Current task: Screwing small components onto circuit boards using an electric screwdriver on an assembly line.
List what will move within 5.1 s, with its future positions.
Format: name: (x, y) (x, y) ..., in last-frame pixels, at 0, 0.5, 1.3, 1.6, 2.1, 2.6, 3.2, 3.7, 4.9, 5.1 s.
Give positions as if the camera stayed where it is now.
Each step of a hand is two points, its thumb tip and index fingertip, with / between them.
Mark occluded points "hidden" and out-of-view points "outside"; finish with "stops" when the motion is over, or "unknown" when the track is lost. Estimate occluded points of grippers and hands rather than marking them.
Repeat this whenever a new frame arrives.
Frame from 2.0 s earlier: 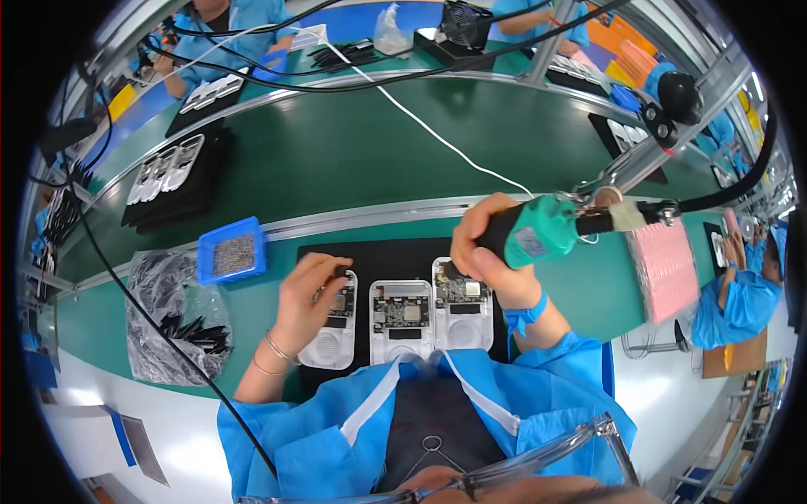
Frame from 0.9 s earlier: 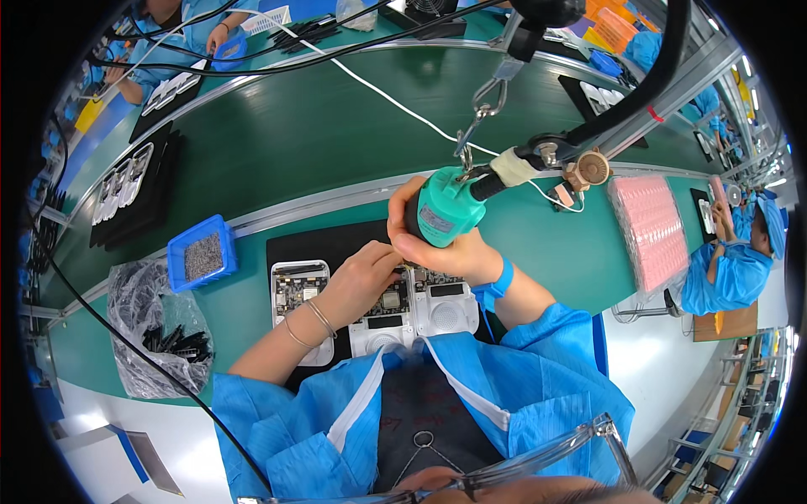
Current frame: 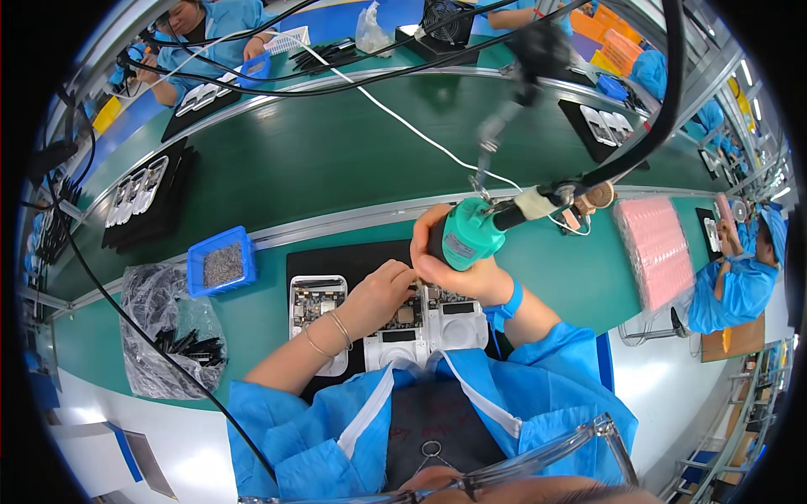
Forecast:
green and black electric screwdriver: (467, 236) (449, 225) (550, 234) (550, 241) (530, 238) (527, 243) (533, 239) (533, 247) (553, 229) (573, 221)
left hand: (410, 297)/(416, 279) (409, 292)/(415, 273) (78, 128)/(83, 111) (220, 253)/(220, 251) (225, 253)/(225, 256) (363, 277)/(365, 267) (420, 298)/(418, 289) (420, 304)/(414, 294) (188, 307)/(180, 298) (230, 273)/(228, 257)
right hand: (414, 264)/(416, 239) (407, 256)/(411, 229) (483, 271)/(484, 209) (487, 277)/(488, 227) (473, 274)/(471, 229) (469, 275)/(477, 229) (471, 271)/(477, 229) (492, 274)/(488, 228) (532, 246)/(529, 205) (539, 234)/(535, 197)

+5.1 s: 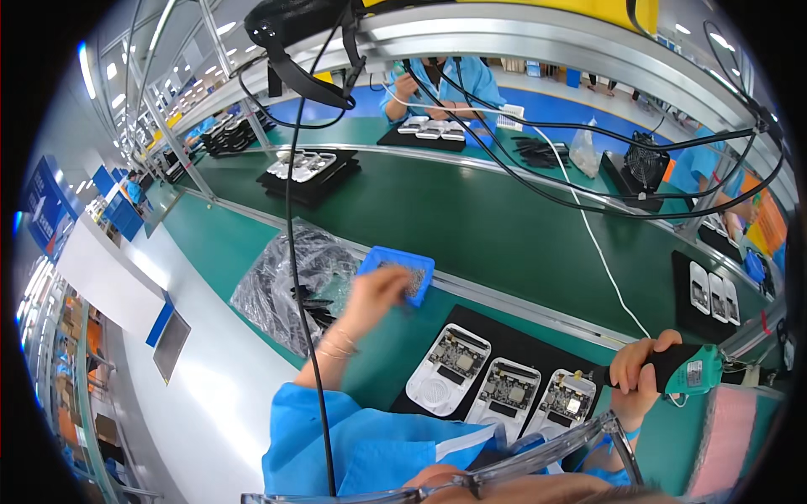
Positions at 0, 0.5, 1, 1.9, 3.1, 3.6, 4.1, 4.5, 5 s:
green and black electric screwdriver: (672, 369) (682, 375) (690, 381) (689, 387) (682, 379) (678, 371) (668, 361) (657, 356) (653, 351)
left hand: (400, 287)/(407, 275) (521, 314)/(524, 306) (528, 304)/(535, 296) (528, 332)/(532, 325) (561, 359)/(567, 350) (533, 353)/(543, 348) (581, 388)/(589, 383) stops

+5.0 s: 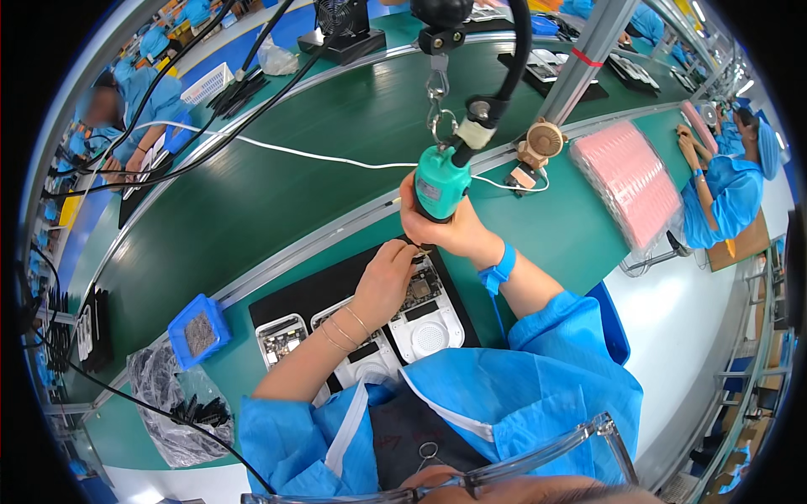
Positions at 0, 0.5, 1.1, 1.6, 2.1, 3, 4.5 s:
green and black electric screwdriver: (440, 185) (480, 188) (443, 214) (418, 246) (432, 245) (407, 230) (407, 234)
left hand: (411, 272)/(415, 252) (351, 282)/(343, 259) (211, 316)/(211, 317) (360, 313)/(356, 306) (376, 321)/(365, 315) (422, 352)/(409, 306) (214, 317)/(213, 320)
right hand: (402, 221)/(406, 198) (412, 225)/(414, 184) (387, 256)/(386, 215) (366, 290)/(361, 252) (379, 302)/(371, 261) (362, 259)/(361, 231) (362, 269)/(359, 238)

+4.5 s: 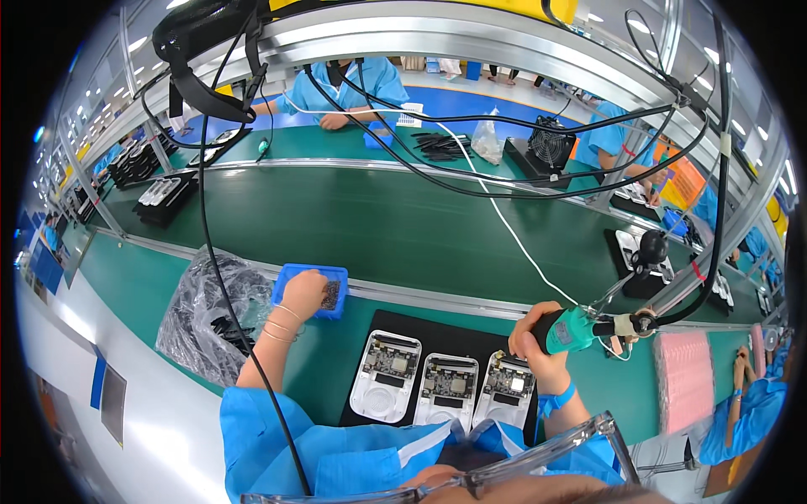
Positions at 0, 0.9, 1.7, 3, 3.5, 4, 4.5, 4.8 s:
green and black electric screwdriver: (562, 331) (537, 320) (498, 316) (447, 307) (483, 305) (474, 303) (487, 297) (485, 302)
left hand: (324, 291)/(320, 293) (450, 376)/(447, 367) (439, 422)/(442, 389) (434, 419)/(439, 388) (326, 291)/(323, 290) (325, 282)/(321, 282) (408, 360)/(406, 353) (410, 363)/(406, 355)
right hand: (519, 338)/(531, 317) (487, 335)/(498, 311) (452, 328)/(462, 307) (416, 325)/(423, 308) (439, 324)/(443, 305) (430, 323)/(435, 306) (431, 317)/(437, 293) (426, 323)/(433, 295)

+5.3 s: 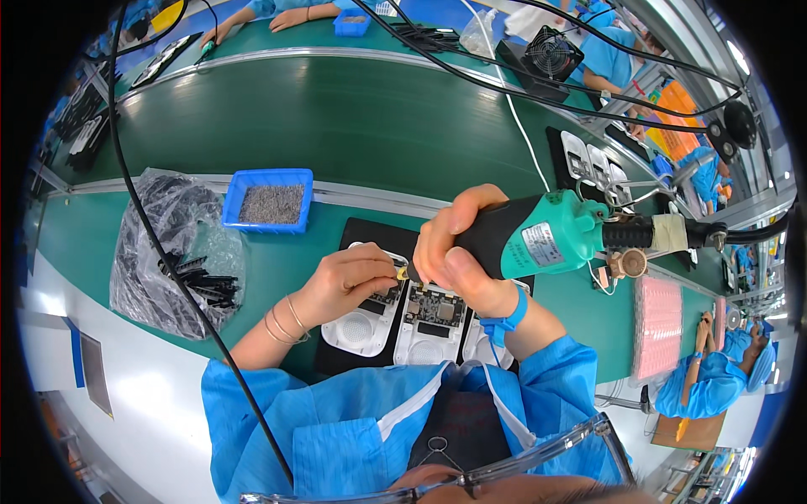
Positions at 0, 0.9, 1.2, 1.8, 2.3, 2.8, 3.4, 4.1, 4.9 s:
green and black electric screwdriver: (527, 237) (387, 185) (379, 179) (391, 193) (635, 267) (607, 277) (627, 427) (483, 419) (453, 351)
black foam tray: (426, 310) (426, 310) (426, 310) (426, 310) (426, 310) (430, 294) (417, 214) (492, 183) (477, 192)
white housing with circuit board: (366, 302) (366, 302) (366, 302) (366, 302) (366, 302) (372, 272) (328, 174) (438, 133) (437, 149)
white housing with circuit board: (430, 323) (430, 323) (430, 323) (430, 323) (430, 323) (436, 308) (416, 201) (492, 164) (483, 180)
white housing with circuit board: (490, 329) (490, 329) (490, 329) (490, 329) (490, 329) (501, 322) (503, 218) (540, 184) (527, 194)
left hand: (391, 286)/(389, 275) (380, 311)/(373, 277) (380, 308)/(373, 275) (369, 304)/(369, 276) (308, 310)/(305, 289) (362, 366)/(360, 342) (346, 255)/(356, 240) (466, 211)/(468, 207) (307, 311)/(315, 314)
right hand: (442, 258)/(456, 217) (339, 207)/(345, 186) (334, 202)/(339, 186) (354, 222)/(363, 190) (589, 257)/(603, 234) (553, 266)/(575, 248) (592, 417)/(615, 401) (442, 420)/(455, 404) (422, 366)/(430, 341)

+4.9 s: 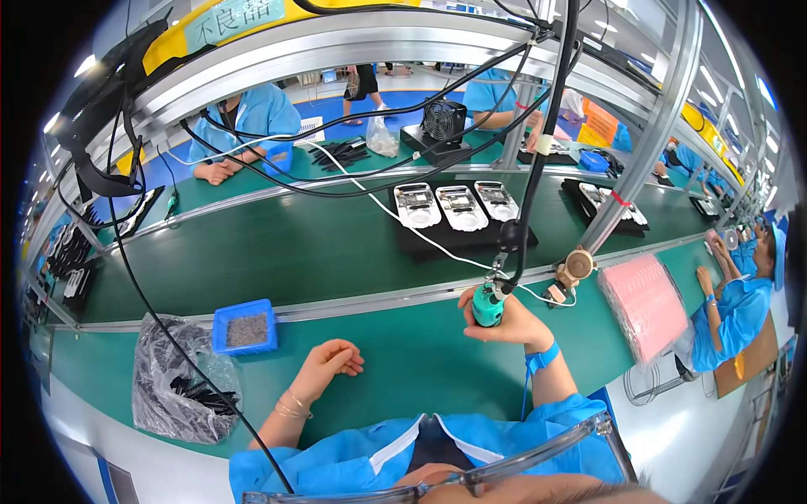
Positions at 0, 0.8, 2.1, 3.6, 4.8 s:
green and black electric screwdriver: (487, 306) (464, 316) hidden hidden hidden
black waist bag with buckle strap: (98, 98) (98, 98) (87, 85) (101, 83) (112, 73)
left hand: (350, 351)/(358, 354) (324, 358)/(331, 356) unknown
right hand: (470, 335)/(465, 309) (464, 343)/(460, 308) (124, 64)/(121, 52) unknown

